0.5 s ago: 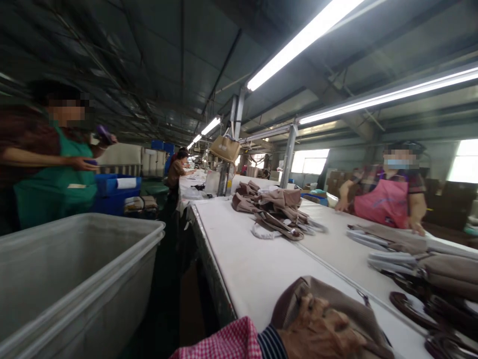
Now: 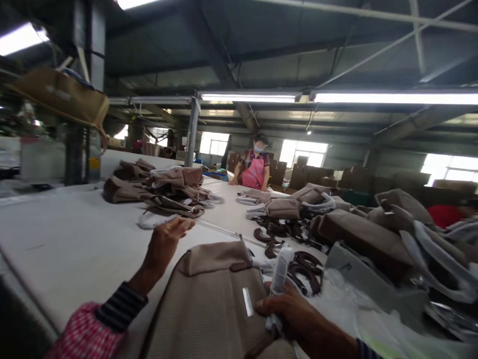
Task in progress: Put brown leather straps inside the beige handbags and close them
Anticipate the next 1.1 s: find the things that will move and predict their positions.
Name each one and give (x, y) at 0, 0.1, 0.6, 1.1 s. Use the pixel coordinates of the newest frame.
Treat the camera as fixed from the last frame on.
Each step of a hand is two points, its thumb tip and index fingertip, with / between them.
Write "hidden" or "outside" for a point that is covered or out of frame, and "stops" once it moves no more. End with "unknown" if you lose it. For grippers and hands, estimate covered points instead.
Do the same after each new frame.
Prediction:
beige handbag with wrapped handles: (213, 304) (216, 300) (231, 188) (235, 194)
left hand: (192, 225)/(193, 229) (184, 227)/(184, 236) (188, 242)/(184, 253) (178, 242)/(182, 234)
right hand: (261, 307)/(259, 294) (257, 298)/(256, 283) (231, 187)/(231, 194) (205, 283)/(203, 276)

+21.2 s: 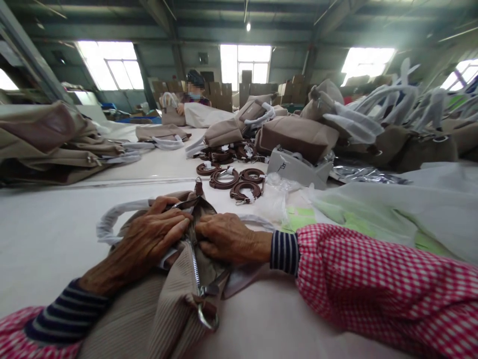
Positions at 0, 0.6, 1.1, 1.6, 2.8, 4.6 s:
beige handbag with wrapped handles: (164, 289) (169, 288) (179, 268) (181, 267) (173, 276) hidden
coiled brown leather strap: (224, 177) (224, 177) (224, 177) (224, 177) (207, 187) (217, 231)
left hand: (183, 226)/(187, 240) (187, 215)/(184, 225) (188, 208)/(202, 204) (186, 214)/(193, 213) (180, 211)/(184, 218) unknown
right hand: (201, 246)/(202, 245) (195, 215)/(196, 212) (192, 220)/(197, 215) (195, 216)/(195, 214) (220, 202)/(212, 198) (278, 219)/(277, 222)

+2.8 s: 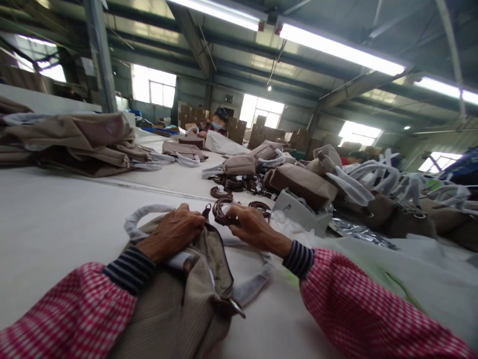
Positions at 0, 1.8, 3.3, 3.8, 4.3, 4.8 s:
beige handbag with wrapped handles: (176, 294) hidden hidden hidden (159, 299) (166, 300)
coiled brown leather strap: (225, 211) (229, 256) stops
right hand: (234, 228)/(228, 223) (283, 257)/(282, 260) (292, 294)/(286, 300) (306, 341)/(298, 354) (281, 270)/(289, 282) (285, 273)/(283, 277)

